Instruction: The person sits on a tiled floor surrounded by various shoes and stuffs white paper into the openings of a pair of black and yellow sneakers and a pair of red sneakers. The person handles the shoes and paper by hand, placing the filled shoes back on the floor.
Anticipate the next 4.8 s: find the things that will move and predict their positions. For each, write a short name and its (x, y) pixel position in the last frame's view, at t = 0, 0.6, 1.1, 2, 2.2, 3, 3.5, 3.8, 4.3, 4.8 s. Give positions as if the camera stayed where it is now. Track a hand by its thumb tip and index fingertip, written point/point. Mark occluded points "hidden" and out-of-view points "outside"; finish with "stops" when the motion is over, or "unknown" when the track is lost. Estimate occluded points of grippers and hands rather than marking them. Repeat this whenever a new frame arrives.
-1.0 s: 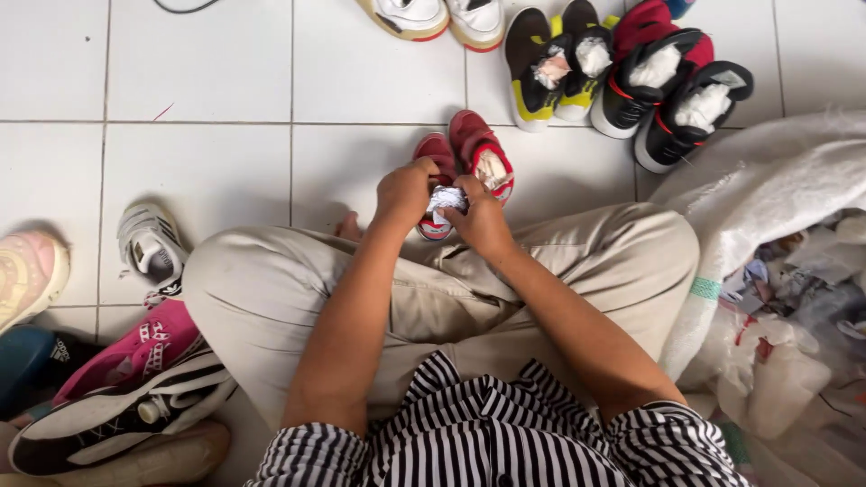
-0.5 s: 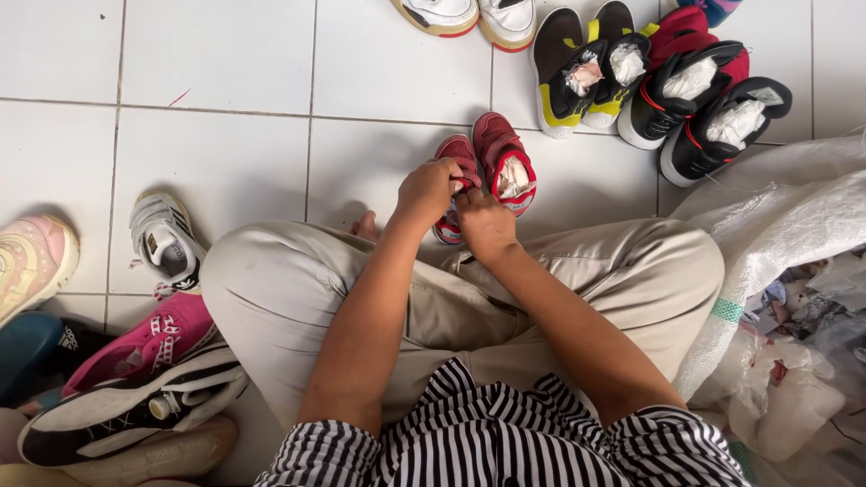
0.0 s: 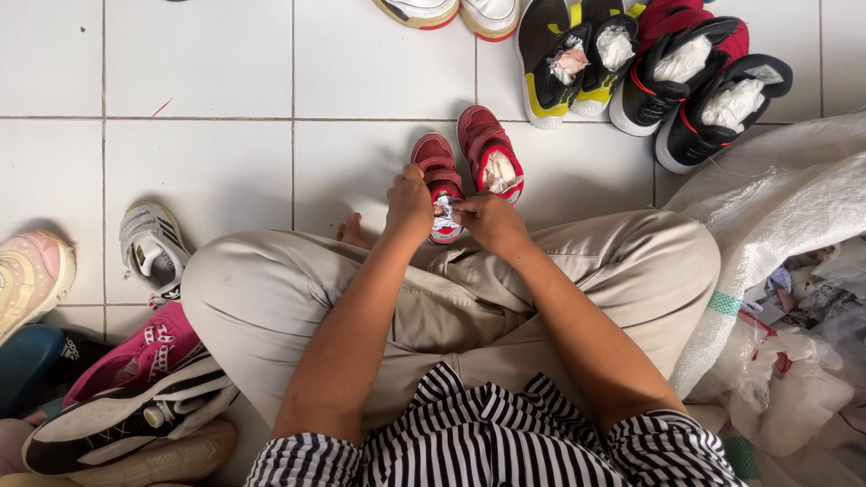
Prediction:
red velcro child's sneaker: (438, 185) (436, 181) (438, 181) (441, 177) (435, 172) (432, 153) (433, 150) (439, 153) (491, 127) (641, 54)
red velcro child's sneaker: (490, 154) (490, 154) (490, 154) (490, 154) (490, 154) (479, 151) (480, 147) (486, 149) (541, 136) (699, 71)
crumpled white printed paper: (445, 215) (441, 207) (443, 203) (445, 201) (443, 194) (438, 172) (437, 174) (442, 177) (482, 175) (618, 101)
left hand: (429, 207)/(416, 182) (435, 208)/(416, 190) (430, 214)/(413, 198) (438, 194)/(413, 190) (430, 179)/(409, 180) (444, 181)/(410, 160) (443, 188)/(404, 174) (456, 191)/(425, 181) (494, 182)/(463, 153) (623, 127)/(592, 83)
right hand: (455, 215)/(452, 208) (458, 212)/(449, 206) (454, 220)/(453, 222) (445, 225)/(440, 231) (448, 225)/(445, 211) (481, 200)/(484, 181) (485, 178)/(506, 173) (489, 187)/(505, 178) (532, 186)/(551, 169) (663, 145)/(685, 130)

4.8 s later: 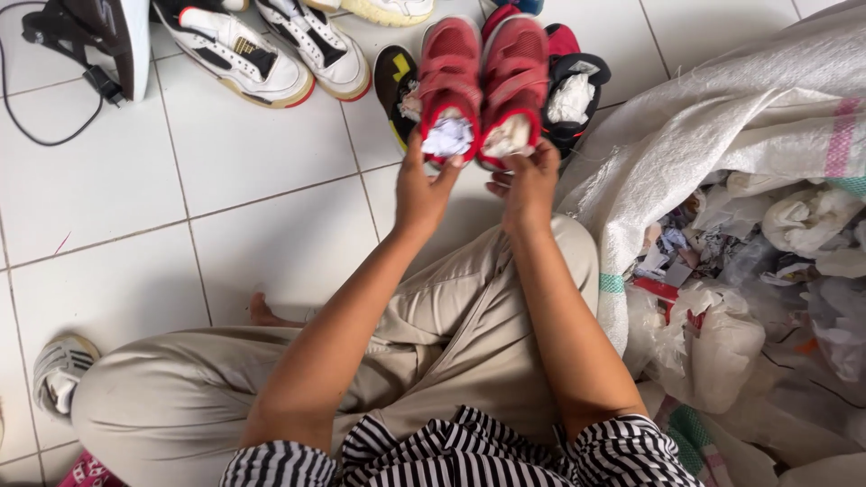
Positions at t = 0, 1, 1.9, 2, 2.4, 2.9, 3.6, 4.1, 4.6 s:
red velcro child's sneaker: (449, 92) (538, 61) hidden hidden hidden hidden hidden (513, 76) (513, 76)
red velcro child's sneaker: (514, 89) (595, 59) hidden hidden hidden hidden hidden (561, 93) (561, 93)
crumpled white printed paper: (448, 135) (535, 95) hidden hidden hidden hidden hidden (504, 98) (504, 98)
black and white high-top sneaker: outside outside outside outside outside outside outside (23, 250) (226, 249)
left hand: (458, 157)/(422, 125) (550, 129)/(507, 71) outside outside outside outside outside outside outside
right hand: (509, 160)/(526, 140) (559, 118)/(615, 83) (95, 419)/(66, 417) outside outside outside/(38, 469) (58, 473)/(38, 458) (122, 262)/(90, 244) (270, 245)/(271, 214)

